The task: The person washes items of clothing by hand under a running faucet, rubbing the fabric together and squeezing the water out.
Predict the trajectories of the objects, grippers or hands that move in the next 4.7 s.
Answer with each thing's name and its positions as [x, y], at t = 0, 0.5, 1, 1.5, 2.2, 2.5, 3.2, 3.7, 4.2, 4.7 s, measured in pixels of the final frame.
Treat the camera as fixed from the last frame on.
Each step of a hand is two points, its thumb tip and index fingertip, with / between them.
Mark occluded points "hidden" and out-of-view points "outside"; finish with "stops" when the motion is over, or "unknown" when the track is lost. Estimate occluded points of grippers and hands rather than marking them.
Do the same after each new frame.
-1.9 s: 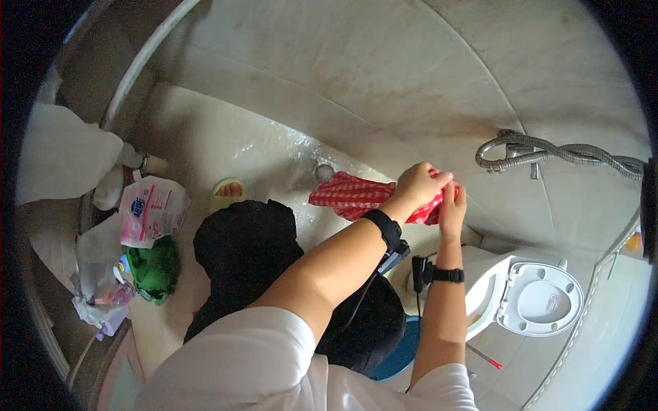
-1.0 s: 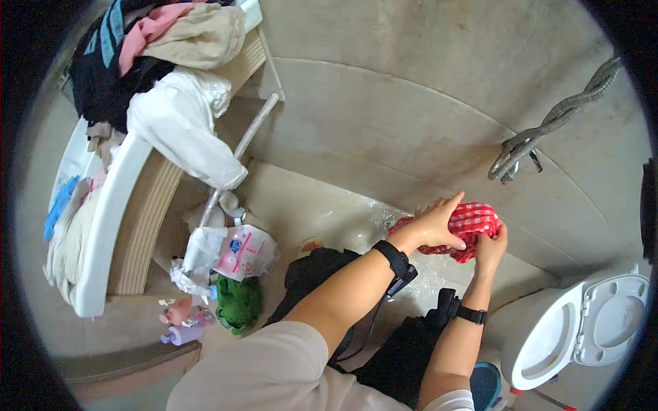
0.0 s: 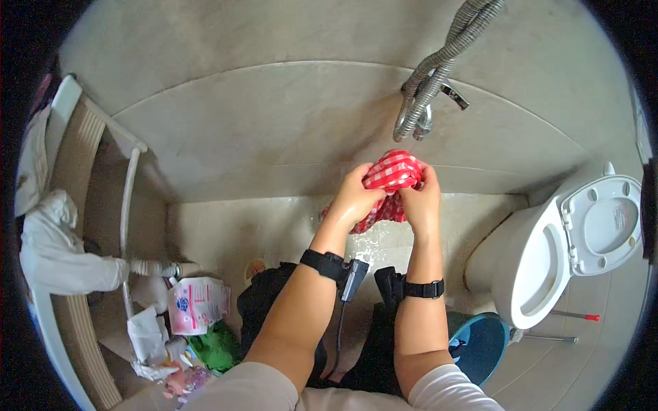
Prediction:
red and white checkered cloth: [392, 181] [383, 177] [378, 180] [372, 176] [376, 179] [376, 178] [375, 178] [378, 179] [380, 179] [374, 177]
left hand: [383, 190]/[378, 165] [378, 176]/[372, 153] [377, 178]/[372, 156] [374, 176]/[372, 153] [377, 177]/[374, 154] [377, 177]/[374, 154] [376, 176]/[375, 155] [376, 177]/[374, 155] [379, 178]/[377, 156] [373, 179]/[373, 154]
right hand: [402, 181]/[409, 161] [397, 177]/[405, 162] [389, 180]/[391, 162] [387, 182]/[393, 164] [387, 182]/[391, 164] stops

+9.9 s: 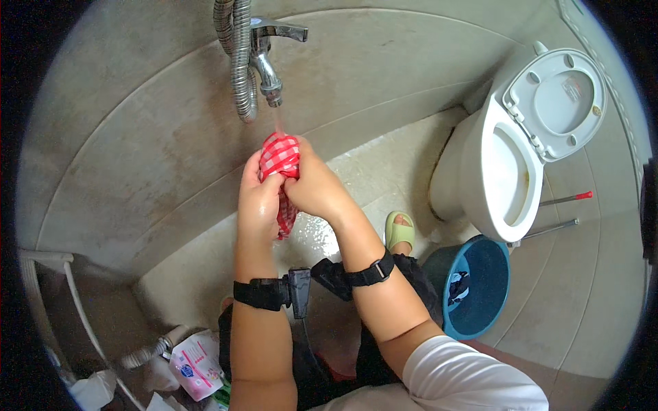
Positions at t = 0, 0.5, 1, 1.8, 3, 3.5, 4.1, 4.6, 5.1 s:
red and white checkered cloth: [280, 165] [279, 166] [277, 165] [290, 169] [290, 202] [276, 185] [288, 201] [306, 170] [287, 171]
left hand: [281, 171]/[273, 144] [280, 170]/[271, 144] [279, 169]/[271, 144] [280, 159]/[273, 143] [282, 131]/[291, 133] [246, 144]/[266, 159] [273, 130]/[290, 137] [267, 126]/[274, 134] [247, 145]/[285, 145]
right hand: [287, 176]/[297, 137] [283, 176]/[295, 137] [283, 177]/[295, 137] [296, 166]/[305, 151] [287, 109]/[291, 114] [249, 183]/[252, 176] [298, 121]/[299, 126] [301, 138]/[290, 120] [295, 180]/[267, 141]

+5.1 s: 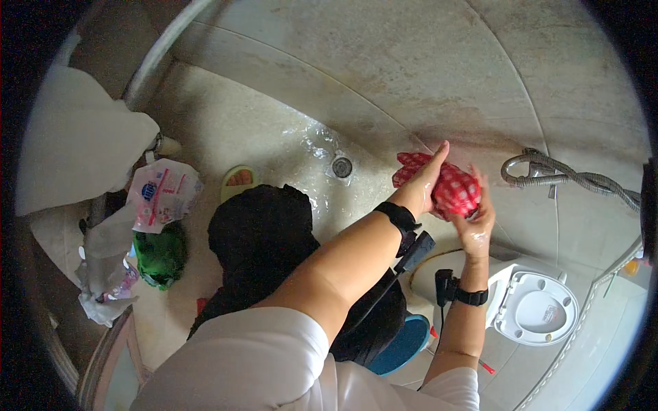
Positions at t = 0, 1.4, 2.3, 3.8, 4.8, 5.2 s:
red and white checkered cloth: [449, 188] [436, 179] [431, 176] [444, 183] [434, 177] [430, 197]
left hand: [448, 144]/[455, 171] [462, 189]/[449, 155] [476, 171]/[471, 179] [458, 194]/[464, 183] [435, 147]/[443, 153] [447, 155]/[450, 164]
right hand: [454, 202]/[472, 171] [480, 181]/[480, 173] [482, 194]/[482, 181] [445, 188]/[459, 176] [461, 182]/[476, 170] [456, 148]/[452, 157]

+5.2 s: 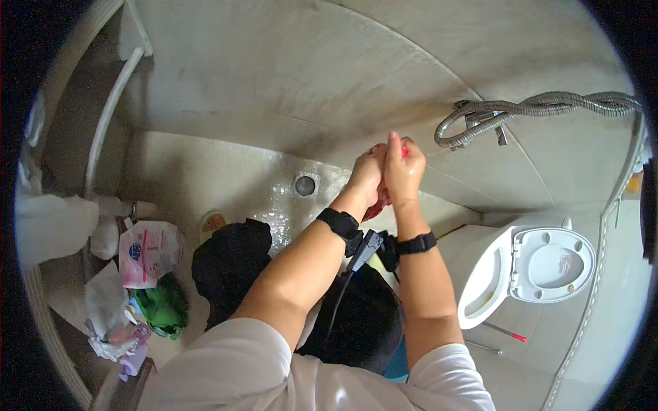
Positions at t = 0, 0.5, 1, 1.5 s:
red and white checkered cloth: [382, 190] [394, 183] [359, 196] [393, 176]
left hand: [389, 144]/[395, 152] [393, 142]/[398, 151] [404, 158]/[407, 167] [406, 135]/[409, 141]
right hand: [391, 135]/[393, 144] [409, 157]/[415, 143] [420, 140]/[412, 156] [385, 194]/[389, 176]

